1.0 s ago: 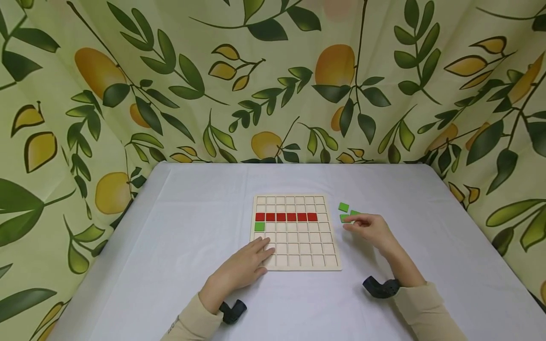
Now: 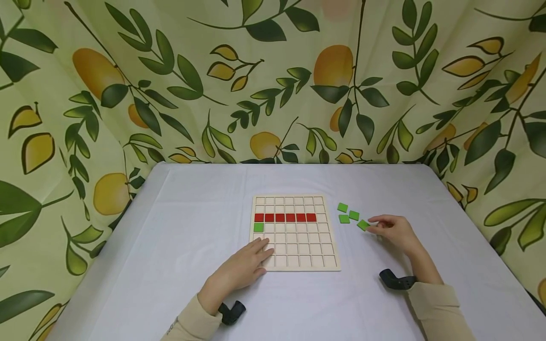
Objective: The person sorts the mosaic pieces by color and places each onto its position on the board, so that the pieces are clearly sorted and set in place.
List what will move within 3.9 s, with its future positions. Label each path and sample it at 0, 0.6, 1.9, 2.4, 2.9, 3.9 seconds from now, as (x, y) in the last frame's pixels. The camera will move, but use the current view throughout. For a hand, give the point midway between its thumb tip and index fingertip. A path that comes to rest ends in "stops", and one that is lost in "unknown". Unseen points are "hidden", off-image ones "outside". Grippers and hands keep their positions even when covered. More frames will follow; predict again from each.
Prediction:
green square tile: (381, 228) (381, 228) (380, 229) (380, 229) (377, 227) (366, 223)
right hand: (373, 227) (381, 229) (388, 233) (388, 233) (386, 230) (373, 225)

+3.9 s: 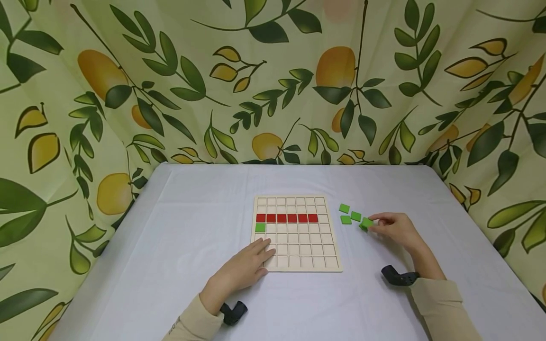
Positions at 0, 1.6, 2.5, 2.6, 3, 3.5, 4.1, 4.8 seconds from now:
green square tile: (368, 224) (350, 221) (337, 222) (336, 222) (330, 224) (323, 226) (317, 227) (308, 227)
right hand: (375, 226) (357, 224) (343, 225) (341, 225) (337, 227) (329, 228) (322, 230) (314, 231)

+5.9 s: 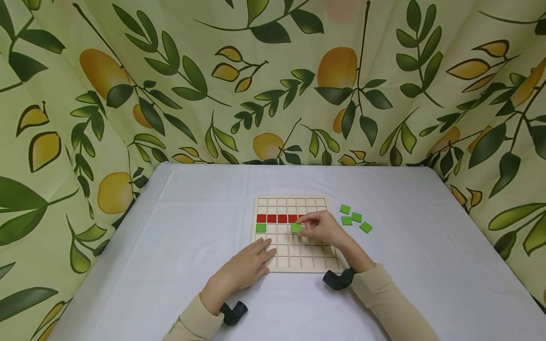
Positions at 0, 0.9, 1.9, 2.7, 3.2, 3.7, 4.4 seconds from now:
green square tile: (296, 228) (286, 228) (277, 229) (272, 228) stops
right hand: (300, 232) (289, 232) (279, 232) (274, 231) stops

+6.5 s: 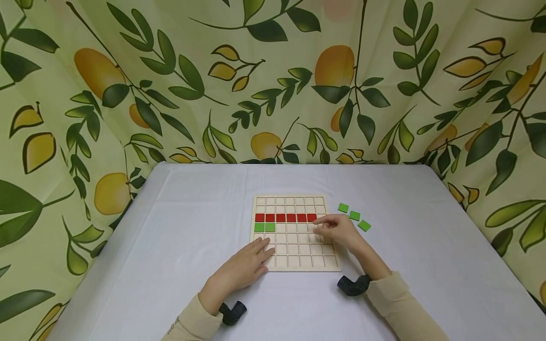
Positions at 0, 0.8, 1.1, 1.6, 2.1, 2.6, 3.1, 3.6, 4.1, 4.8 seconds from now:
right hand: (317, 229) (336, 231) (343, 230) (355, 227) (363, 226) (368, 226) stops

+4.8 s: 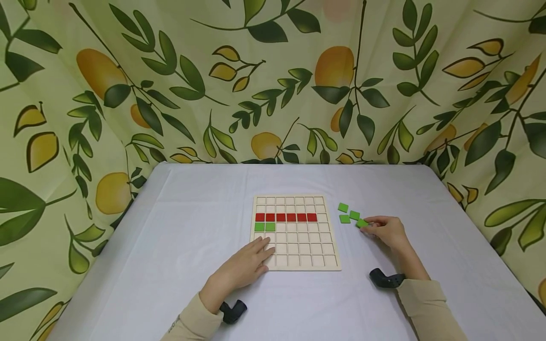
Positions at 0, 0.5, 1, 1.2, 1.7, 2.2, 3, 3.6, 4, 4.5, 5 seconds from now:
green square tile: (362, 224) (358, 223) (352, 221) (350, 222) (345, 222) (340, 222) (332, 222) (325, 224) (319, 224) (312, 224) (305, 224)
right hand: (369, 227) (363, 226) (358, 225) (356, 225) (351, 223) (346, 224) (337, 225) (330, 227) (324, 226) (315, 226) (309, 228)

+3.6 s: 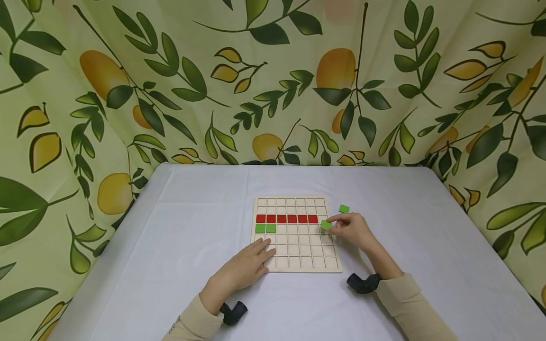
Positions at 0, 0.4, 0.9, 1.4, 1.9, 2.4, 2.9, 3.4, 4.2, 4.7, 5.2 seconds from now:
green square tile: (326, 225) (320, 225) (313, 225) (306, 226) (297, 227) (292, 227) (287, 228) (283, 228) stops
right hand: (331, 228) (324, 228) (316, 228) (310, 229) (300, 230) (294, 230) (289, 229) (285, 230) stops

